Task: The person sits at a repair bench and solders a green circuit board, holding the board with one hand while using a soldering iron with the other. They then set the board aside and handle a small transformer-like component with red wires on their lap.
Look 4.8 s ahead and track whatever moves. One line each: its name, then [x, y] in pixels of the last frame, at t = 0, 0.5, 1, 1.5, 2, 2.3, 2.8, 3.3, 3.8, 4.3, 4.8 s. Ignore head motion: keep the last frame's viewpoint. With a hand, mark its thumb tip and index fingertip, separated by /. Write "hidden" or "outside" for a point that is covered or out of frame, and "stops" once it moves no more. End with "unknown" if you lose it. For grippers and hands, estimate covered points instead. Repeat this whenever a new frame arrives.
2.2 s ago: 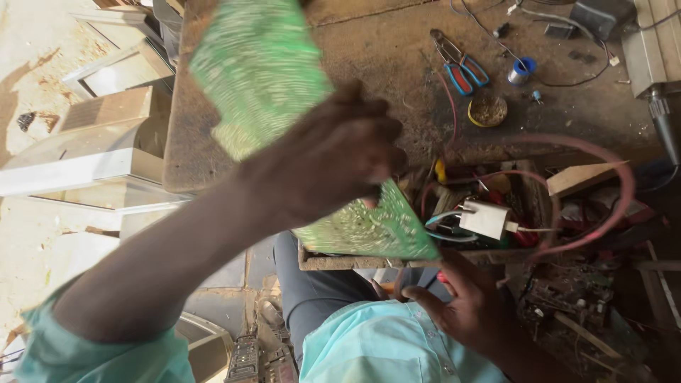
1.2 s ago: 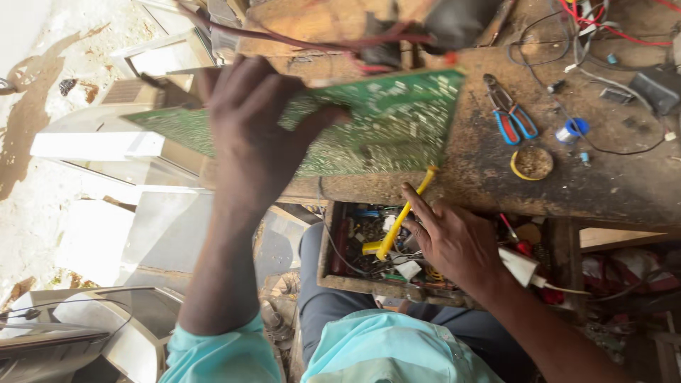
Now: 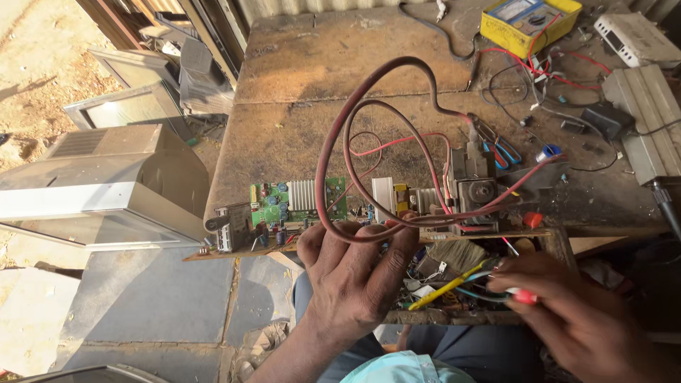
green circuit board: [372, 226] [424, 265] [442, 331] outside outside outside outside outside outside outside outside
red-handled screwdriver: [524, 297] outside outside outside outside outside outside outside outside [410, 379] [428, 317]
soldering iron: [662, 197] [662, 197] [662, 197] [662, 197] [662, 197] [662, 197] [662, 197] [662, 197] [662, 197] [662, 197] outside
left hand: [408, 259]/[411, 224] [463, 294]/[480, 271] [497, 375]/[501, 347] outside outside outside outside outside outside outside [468, 366]/[430, 345]
right hand: [510, 303]/[497, 278] outside outside outside outside outside outside outside outside outside [662, 369]/outside

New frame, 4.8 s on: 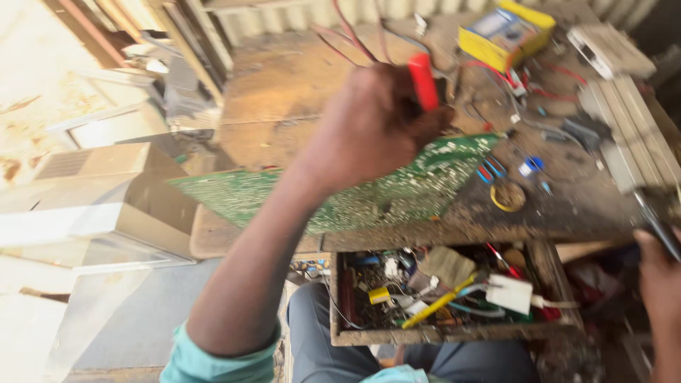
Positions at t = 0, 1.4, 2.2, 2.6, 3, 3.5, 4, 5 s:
green circuit board: [351, 191] [359, 117] [368, 107] [373, 111] [376, 127] [376, 138] [375, 141] [345, 144]
red-handled screwdriver: [425, 87] [439, 11] outside [456, 4] [461, 19] [462, 27] [457, 24] [419, 34]
soldering iron: [651, 216] [547, 121] [534, 107] [537, 111] [537, 134] [537, 147] [540, 149] [500, 158]
left hand: [452, 114]/[427, 118] [461, 39]/[431, 53] [471, 25]/[438, 42] [478, 33]/[447, 44] [483, 50]/[451, 60] [485, 60]/[455, 65] [481, 56]/[445, 67] [442, 61]/[414, 76]
right hand: [618, 236]/[639, 232] [583, 163]/[589, 154] [556, 149]/[554, 136] [555, 153]/[555, 138] [551, 169]/[552, 155] [549, 176]/[549, 162] [551, 180]/[553, 166] [523, 190]/[521, 177]

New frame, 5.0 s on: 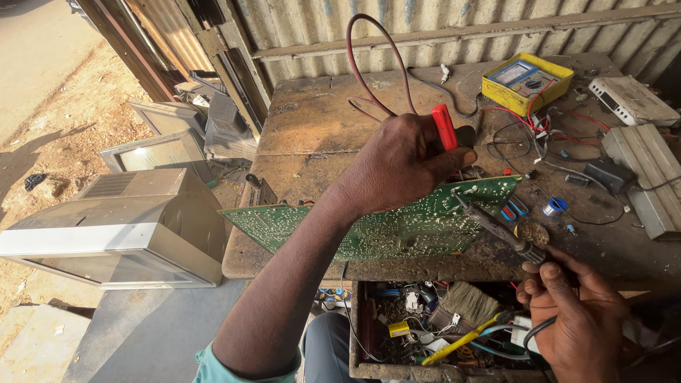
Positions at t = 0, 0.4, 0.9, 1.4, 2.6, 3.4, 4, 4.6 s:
green circuit board: [372, 226] [370, 253] [361, 284] [358, 287] [337, 287] [340, 313] [344, 308] [357, 288]
red-handled screwdriver: [446, 131] [447, 157] [437, 190] [436, 194] [421, 199] [428, 221] [434, 217] [448, 199]
soldering iron: [528, 250] [538, 284] [556, 306] [552, 309] [521, 313] [558, 334] [575, 317] [583, 300]
left hand: [469, 158]/[440, 165] [473, 188]/[443, 189] [464, 224]/[447, 219] [462, 229]/[441, 223] [441, 236]/[425, 222] [449, 257]/[422, 252] [450, 253]/[424, 249] [465, 233]/[435, 231]
right hand: [552, 270]/[549, 255] [568, 304]/[564, 290] [585, 334]/[584, 325] [581, 335]/[576, 324] [536, 340]/[539, 323] [581, 362]/[594, 339] [610, 356]/[624, 323] [615, 339]/[628, 305]

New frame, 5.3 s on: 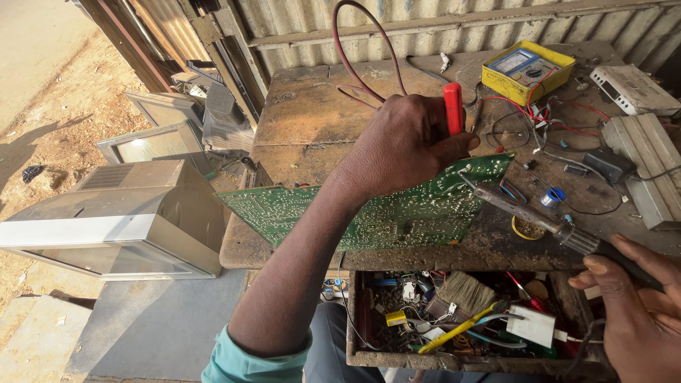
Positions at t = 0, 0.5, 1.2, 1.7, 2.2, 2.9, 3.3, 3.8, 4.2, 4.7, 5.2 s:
green circuit board: [368, 210] [374, 207] [375, 196] [374, 183] [372, 180] [381, 165] [384, 160] [387, 161] [390, 163] [389, 165] [387, 171]
red-handled screwdriver: [454, 114] [457, 108] [456, 100] [448, 85] [443, 84] [452, 71] [456, 68] [459, 68] [465, 70] [465, 72] [460, 76]
soldering iron: [575, 237] [577, 229] [565, 225] [558, 216] [551, 216] [555, 209] [554, 203] [546, 218] [533, 232] [534, 233] [530, 238]
left hand: [472, 145]/[446, 153] [476, 140]/[448, 148] [474, 130]/[457, 132] [469, 113]/[447, 119] [466, 107]/[449, 110] [472, 95]/[457, 95] [476, 92]/[456, 93] [480, 94]/[460, 96] [486, 95]/[465, 97] stops
right hand: [604, 267]/[616, 240] [603, 250]/[617, 230] [583, 240]/[594, 227] [575, 231]/[589, 219] [571, 232]/[576, 221] [578, 222]/[578, 221] [575, 214]/[574, 212] [562, 252]/[582, 222] [541, 276]/[555, 265] [548, 283]/[569, 251] [545, 280]/[561, 256]

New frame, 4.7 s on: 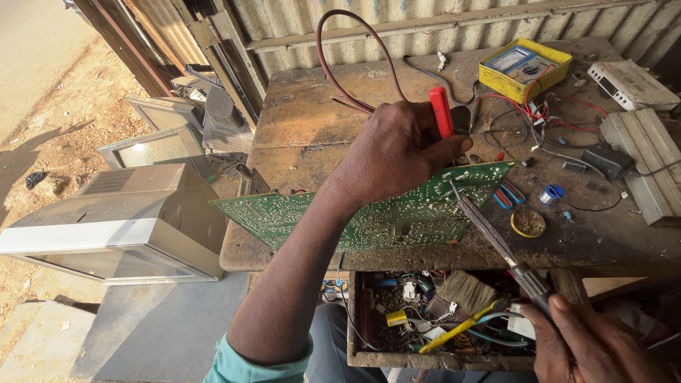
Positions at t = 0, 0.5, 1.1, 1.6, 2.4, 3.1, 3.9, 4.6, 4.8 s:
green circuit board: [364, 215] [362, 222] [363, 221] [361, 224] [358, 233] [359, 227] [355, 221] stops
red-handled screwdriver: [443, 116] [437, 121] [438, 122] [436, 123] [432, 129] [430, 121] [440, 138] [428, 125] [431, 127]
soldering iron: [526, 278] [521, 283] [550, 269] [549, 267] [534, 289] [527, 287] [518, 277] [536, 272] [536, 272]
left hand: [462, 146]/[446, 142] [462, 147]/[445, 146] [461, 153]/[443, 147] [456, 155]/[445, 149] [457, 159]/[438, 156] [458, 150]/[438, 155] [449, 169]/[432, 155] [446, 150]/[429, 144] [448, 154]/[432, 146]
right hand: [541, 332]/[562, 304] [538, 328]/[554, 308] [573, 314]/[587, 284] [572, 306]/[589, 275] [548, 335]/[561, 304] [540, 332]/[559, 313] [522, 318]/[546, 296] [559, 309]/[584, 282] [549, 313]/[575, 285]

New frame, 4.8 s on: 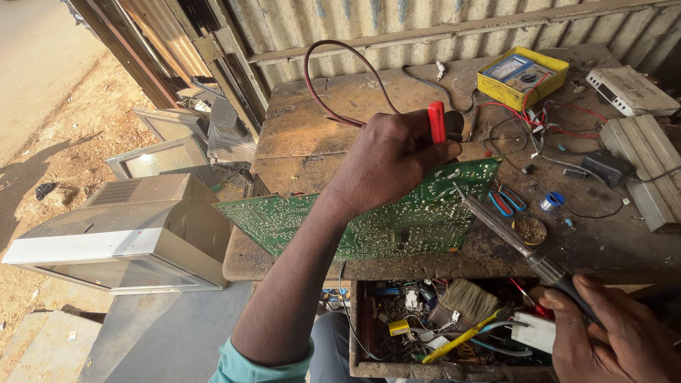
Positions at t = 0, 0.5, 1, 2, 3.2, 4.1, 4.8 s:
green circuit board: [362, 217] [361, 218] [366, 218] [365, 215] [375, 208] [382, 208] [384, 203]
red-handled screwdriver: [437, 126] [440, 129] [444, 131] [446, 131] [462, 121] [469, 122] [470, 118]
soldering iron: [544, 268] [541, 267] [548, 265] [553, 258] [560, 274] [553, 273] [553, 268]
left hand: [454, 151]/[438, 145] [457, 153]/[440, 148] [460, 156]/[439, 154] [462, 157]/[440, 154] [474, 148]/[464, 134] [482, 149]/[476, 129] [483, 144]/[477, 125]
right hand: [557, 309]/[583, 279] [561, 300]/[583, 274] [578, 303]/[594, 278] [571, 299]/[586, 283] [562, 318]/[592, 287] [552, 312]/[593, 293] [554, 306]/[594, 285]

